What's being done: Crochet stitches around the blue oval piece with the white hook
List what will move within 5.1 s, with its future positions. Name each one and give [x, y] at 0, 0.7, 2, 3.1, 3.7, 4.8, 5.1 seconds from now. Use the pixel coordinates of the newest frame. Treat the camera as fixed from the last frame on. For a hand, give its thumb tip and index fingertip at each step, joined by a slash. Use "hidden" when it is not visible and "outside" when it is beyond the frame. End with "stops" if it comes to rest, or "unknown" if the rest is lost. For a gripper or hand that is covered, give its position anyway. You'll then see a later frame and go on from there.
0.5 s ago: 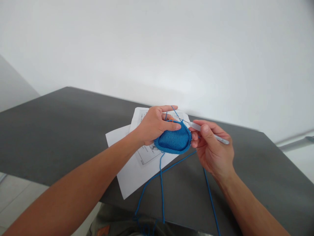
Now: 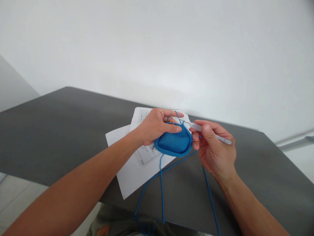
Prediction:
left hand: [186, 131]/[185, 117] [186, 132]/[183, 113] [187, 133]/[175, 103] stops
right hand: [203, 124]/[198, 122] [202, 125]/[198, 123] [197, 128]/[196, 124] [196, 129]/[196, 124] stops

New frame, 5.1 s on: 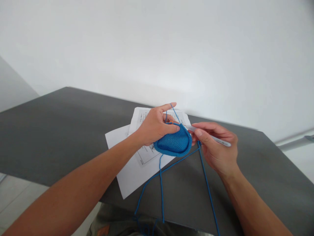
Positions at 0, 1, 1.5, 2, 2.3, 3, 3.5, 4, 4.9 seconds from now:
blue oval crochet piece: [173, 141] [173, 141] [172, 140] [172, 138] [172, 137] [173, 136] [173, 135] [173, 134] [175, 137]
white crochet hook: [205, 134] [206, 135] [208, 135] [209, 135] [209, 136] [207, 136] [204, 136] [199, 138] [194, 140]
left hand: [182, 132]/[175, 104] [181, 132]/[175, 105] [180, 130]/[174, 105] [178, 128]/[172, 105] [177, 128]/[172, 104] [179, 126]/[173, 102] [176, 124]/[172, 101] [174, 123]/[172, 101] [177, 124]/[176, 105]
right hand: [194, 130]/[195, 126] [194, 132]/[195, 126] [195, 132]/[196, 127] [196, 132]/[197, 129] [195, 132]/[195, 129] [195, 131]/[195, 129] [193, 134]/[191, 129] [190, 137]/[184, 131] [186, 137]/[180, 130]

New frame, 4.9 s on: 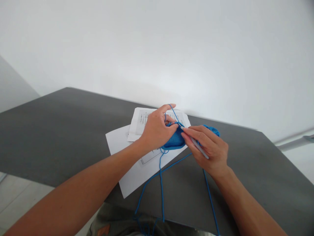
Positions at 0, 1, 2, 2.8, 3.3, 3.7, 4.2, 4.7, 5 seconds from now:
blue oval crochet piece: [175, 138] [175, 137] [173, 134] [170, 132] [168, 133] [166, 135] [167, 135] [175, 136] [174, 136]
white crochet hook: [193, 141] [198, 139] [196, 141] [190, 137] [190, 137] [191, 139] [205, 137] [200, 136] [193, 141]
left hand: [177, 125]/[176, 106] [188, 124]/[179, 104] [186, 123]/[176, 101] [180, 121]/[172, 103] [177, 124]/[173, 104] [175, 126]/[174, 106] [176, 126]/[176, 106] [182, 124]/[179, 104] [186, 123]/[180, 104]
right hand: [185, 138]/[180, 131] [186, 135]/[187, 128] [186, 139]/[185, 130] [190, 139]/[179, 132] [191, 142]/[178, 137] [190, 143]/[179, 139] [192, 133]/[192, 130] [189, 126]/[190, 125] [183, 135]/[184, 127]

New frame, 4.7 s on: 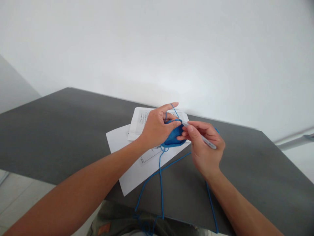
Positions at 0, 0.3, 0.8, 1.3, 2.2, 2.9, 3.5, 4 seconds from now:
blue oval crochet piece: [174, 134] [173, 134] [173, 134] [171, 135] [163, 139] [164, 140] [158, 142] [157, 144]
white crochet hook: [198, 134] [192, 139] [197, 140] [204, 136] [205, 137] [201, 138] [201, 144] [204, 143]
left hand: [181, 122]/[178, 103] [185, 122]/[179, 103] [188, 122]/[183, 104] [184, 123]/[181, 107] [176, 129]/[179, 116] [178, 131]/[180, 117] [172, 135]/[176, 124] [172, 139]/[177, 128]
right hand: [188, 125]/[189, 123] [182, 133]/[183, 125] [185, 138]/[188, 128] [190, 136]/[193, 128] [192, 137]/[193, 130] [189, 137]/[188, 130] [191, 146]/[185, 139] [192, 146]/[189, 138]

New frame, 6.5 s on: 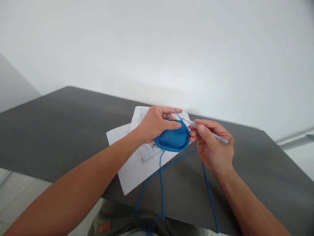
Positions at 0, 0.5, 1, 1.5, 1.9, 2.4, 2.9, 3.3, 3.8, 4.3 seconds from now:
white crochet hook: [205, 130] [206, 131] [206, 132] [209, 133] [211, 134] [209, 134] [207, 134] [204, 135] [199, 136] [200, 136]
left hand: [184, 127]/[183, 112] [184, 128]/[183, 110] [183, 129]/[183, 111] [182, 129]/[182, 112] [181, 129]/[180, 112] [180, 128]/[179, 112] [180, 125]/[178, 107] [179, 122]/[177, 106] [181, 121]/[178, 105] [187, 122]/[183, 106]
right hand: [197, 126]/[196, 122] [196, 127]/[196, 122] [197, 129]/[197, 123] [197, 131]/[198, 125] [198, 132]/[199, 126] [195, 132]/[195, 128] [195, 131]/[195, 127] [192, 131]/[191, 127] [187, 132]/[186, 126] [188, 131]/[188, 125]

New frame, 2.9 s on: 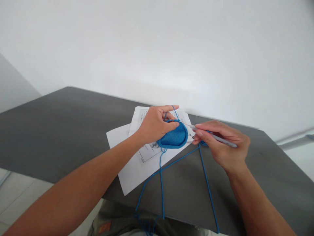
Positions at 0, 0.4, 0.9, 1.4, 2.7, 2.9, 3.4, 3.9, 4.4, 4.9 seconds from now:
white crochet hook: [209, 134] [205, 135] [200, 137] [201, 137] [202, 138] [202, 138] [195, 139] [194, 139] [196, 141] [193, 135]
left hand: [181, 125]/[179, 107] [180, 123]/[178, 106] [182, 122]/[179, 105] [188, 123]/[183, 106] [188, 123]/[184, 107] [185, 123]/[184, 108] [186, 118]/[185, 107] [185, 118]/[184, 105] [185, 118]/[186, 107] [182, 120]/[180, 106]
right hand: [196, 132]/[196, 127] [193, 131]/[192, 127] [188, 133]/[187, 127] [189, 131]/[189, 125] [189, 132]/[188, 126] [190, 131]/[189, 125] [184, 133]/[183, 126] [185, 135]/[183, 126] [185, 139]/[185, 128] [189, 138]/[184, 128]

